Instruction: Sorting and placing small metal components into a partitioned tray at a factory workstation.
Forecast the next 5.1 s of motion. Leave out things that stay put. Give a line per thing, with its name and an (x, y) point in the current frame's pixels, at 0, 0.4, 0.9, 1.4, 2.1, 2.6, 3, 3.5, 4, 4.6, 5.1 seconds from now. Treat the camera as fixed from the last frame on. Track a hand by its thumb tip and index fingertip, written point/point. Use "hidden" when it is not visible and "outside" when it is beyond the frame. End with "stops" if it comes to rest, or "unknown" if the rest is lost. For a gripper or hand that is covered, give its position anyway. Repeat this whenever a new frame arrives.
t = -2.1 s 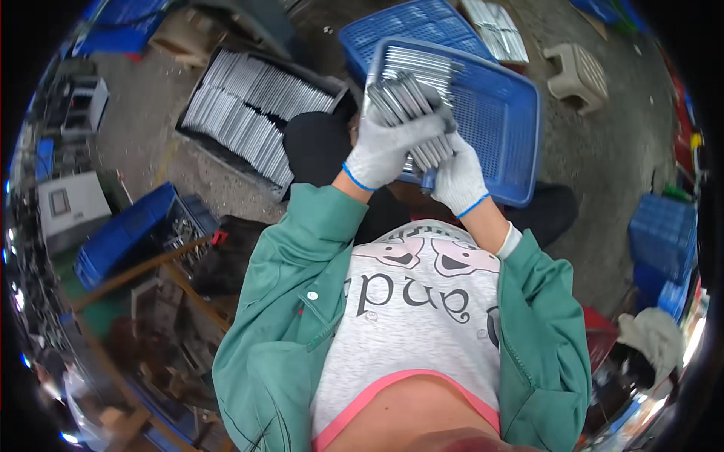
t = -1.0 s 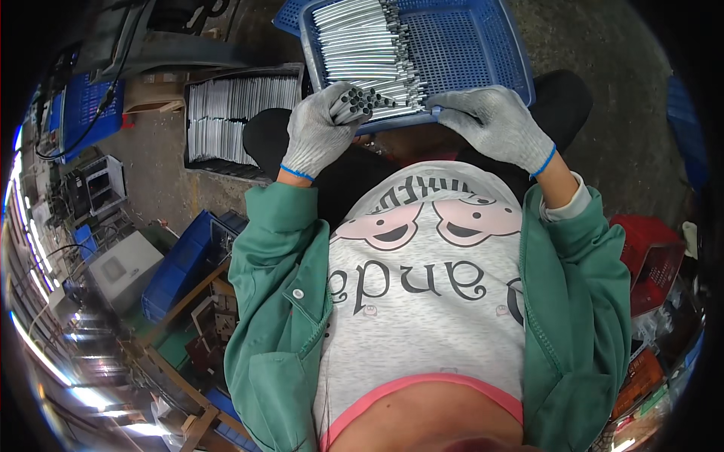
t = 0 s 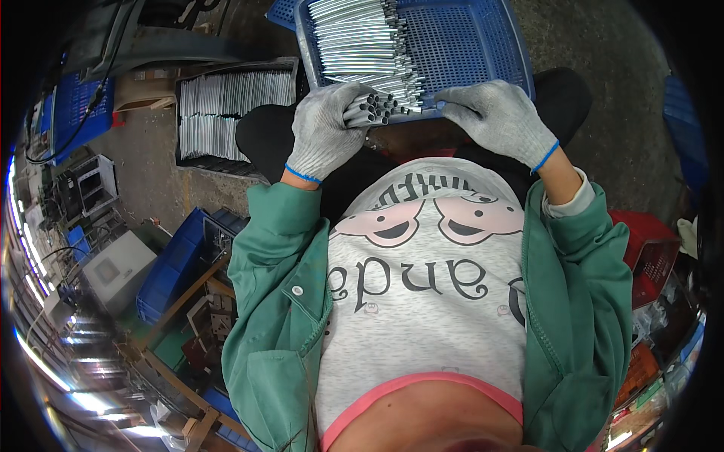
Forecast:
bundle of silver metal tubes: (361, 111) (361, 112) (359, 113) (355, 111) (359, 83) (360, 96) (368, 95) (364, 101) (365, 101) (356, 88) (364, 98)
small blue-handled tool: (440, 105) (435, 98) (432, 101) (425, 112) (439, 93) (425, 99) (429, 101) (416, 104) (421, 96) stops
left hand: (363, 118)/(370, 95) (360, 114)/(367, 93) (358, 116)/(364, 95) (357, 116)/(363, 97) (358, 92)/(350, 80) (374, 107)/(360, 83) (368, 103)/(367, 78) (355, 110)/(362, 85) (360, 107)/(366, 85) (360, 96)/(352, 82) (360, 104)/(364, 83)
right hand: (452, 107)/(442, 98) (446, 104)/(443, 102) (443, 109)/(439, 105) (437, 112)/(434, 109) (445, 97)/(443, 92) (435, 101)/(430, 96) (441, 105)/(441, 97) (428, 109)/(427, 102) (430, 108)/(430, 102) (429, 97)/(430, 94) (431, 99)/(432, 93)

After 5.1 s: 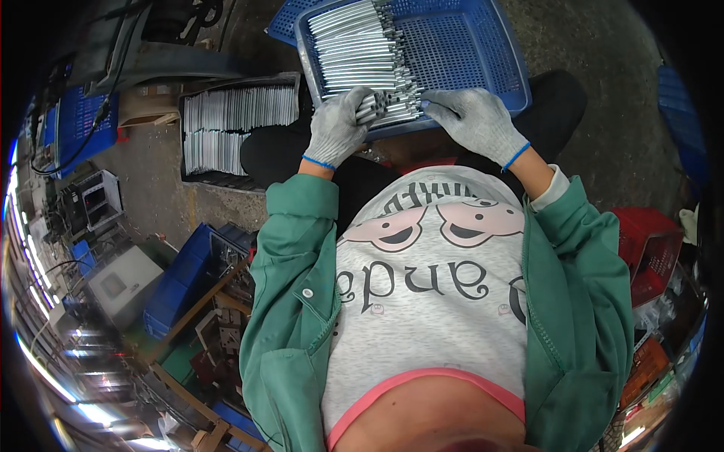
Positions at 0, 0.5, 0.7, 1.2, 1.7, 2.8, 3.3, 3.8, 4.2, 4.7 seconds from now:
small blue-handled tool: (424, 104) (426, 106) (425, 118) (420, 121) (416, 115) (418, 110) (417, 107) (417, 107) (416, 100) (426, 106)
left hand: (363, 116)/(366, 95) (369, 121)/(378, 101) (370, 122)/(377, 103) (367, 122)/(375, 101) (365, 124)/(374, 101) (371, 122)/(374, 103) (376, 120)/(381, 102) (374, 125)/(380, 104) (365, 117)/(371, 97) (369, 112)/(367, 94)
right hand: (432, 108)/(432, 102) (435, 111)/(435, 104) (435, 121)/(434, 114) (430, 123)/(431, 118) (424, 115)/(422, 117) (429, 113)/(428, 107) (427, 113)/(428, 112) (426, 114)/(428, 114) (426, 108)/(429, 105) (434, 110)/(434, 104)

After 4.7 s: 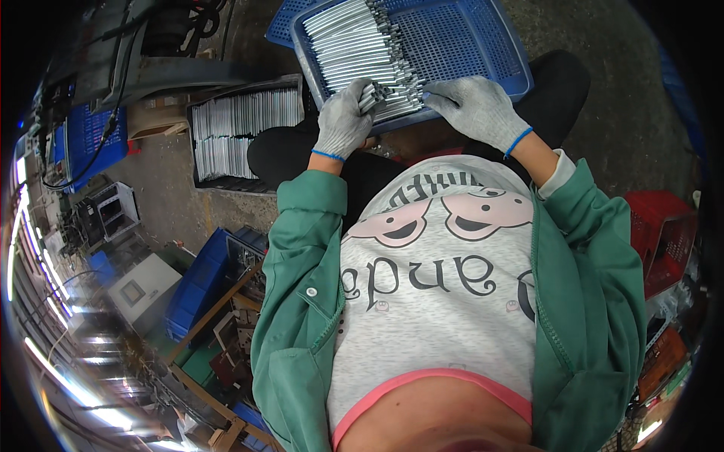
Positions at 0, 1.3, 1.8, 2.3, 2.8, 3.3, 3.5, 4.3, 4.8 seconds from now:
bundle of silver metal tubes: (368, 98) (369, 118) (369, 102) (373, 108) (374, 119) (370, 122) (368, 121) (373, 101) (378, 110)
small blue-handled tool: (425, 96) (414, 95) (424, 91) (417, 96) (422, 97) (418, 106) (414, 100) (424, 98) (410, 95)
left hand: (371, 107)/(368, 89) (366, 117)/(377, 96) (368, 112)/(371, 92) (369, 111)/(373, 94) (380, 114)/(381, 99) (381, 117)/(381, 103) (380, 115)/(378, 105) (364, 111)/(369, 92) (379, 112)/(383, 93)

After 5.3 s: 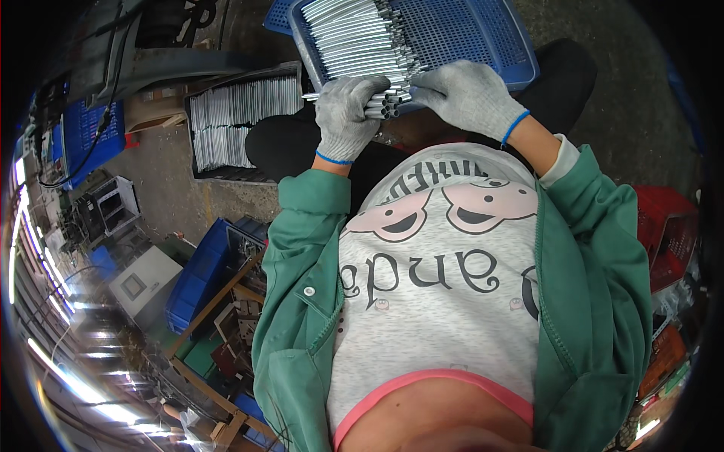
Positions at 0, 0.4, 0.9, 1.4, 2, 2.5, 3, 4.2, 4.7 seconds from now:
bundle of silver metal tubes: (372, 104) (371, 106) (370, 102) (374, 96) (371, 107) (365, 113) (363, 113) (360, 83) (352, 91)
small blue-handled tool: (413, 90) (413, 91) (409, 82) (413, 82) (413, 84) (406, 81) (403, 81) (424, 77) (419, 66)
right hand: (424, 88)/(425, 85) (425, 96)/(428, 96) (417, 85)/(420, 87) (423, 86)/(423, 81) (423, 89)/(424, 83) (416, 84)/(417, 80) (416, 89)/(415, 85) (429, 82)/(434, 77) (426, 72)/(426, 66)

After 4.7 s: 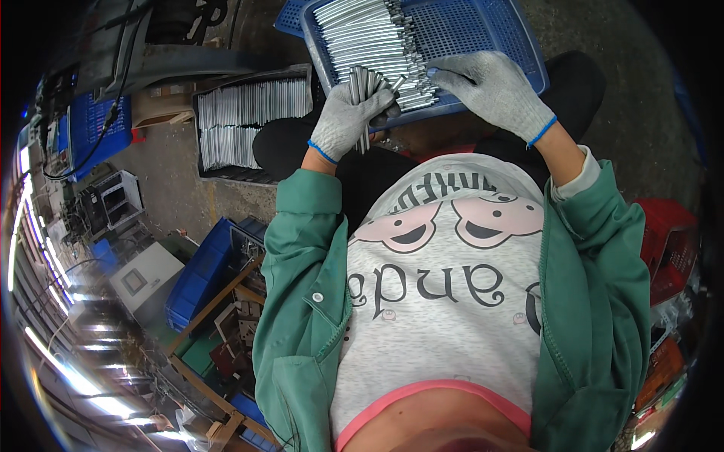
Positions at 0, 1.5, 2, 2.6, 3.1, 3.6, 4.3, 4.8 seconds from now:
bundle of silver metal tubes: (362, 95) (374, 110) (372, 112) (382, 92) (376, 96) (377, 105) (373, 114) (379, 98)
small blue-handled tool: (431, 72) (430, 102) (423, 98) (440, 91) (427, 91) (423, 94) (417, 89) (424, 88)
left hand: (392, 96)/(391, 99) (378, 112)/(384, 92) (377, 119)/(385, 93) (373, 99)/(379, 84) (374, 105)/(379, 92) (375, 117)/(388, 97) (381, 113)/(391, 99) (377, 107)/(383, 89)
right hand: (438, 78)/(438, 72) (440, 98)/(437, 91) (433, 99)/(430, 94) (445, 92)/(448, 87) (436, 93)/(436, 89) (432, 98)/(435, 95) (427, 91)/(428, 88) (431, 92)/(431, 86)

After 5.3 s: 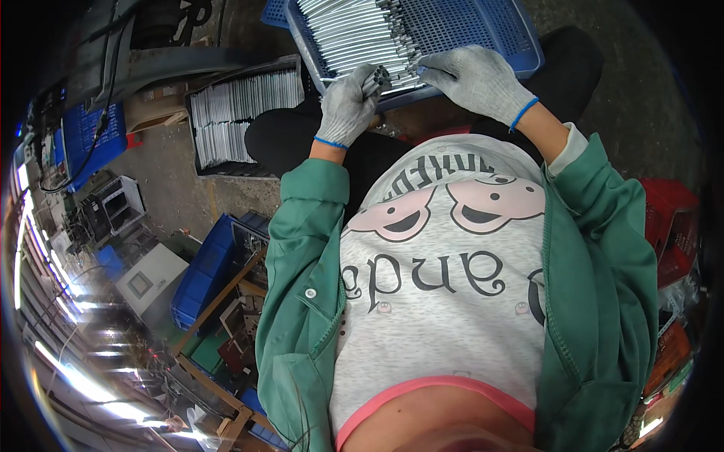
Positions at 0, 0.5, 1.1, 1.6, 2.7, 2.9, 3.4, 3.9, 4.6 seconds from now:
bundle of silver metal tubes: (372, 81) (371, 86) (369, 93) (369, 88) (374, 92) (370, 95) (367, 98) (368, 94) (372, 89)
small blue-handled tool: (421, 71) (417, 70) (411, 84) (408, 72) (418, 69) (414, 85) (407, 78) (408, 70) (413, 80)
left hand: (370, 90)/(373, 72) (374, 95)/(379, 74) (374, 96)/(381, 74) (375, 90)/(382, 74) (389, 92)/(399, 71) (387, 91)/(393, 72) (387, 92)/(388, 74) (380, 89)/(388, 70) (374, 91)/(383, 68)

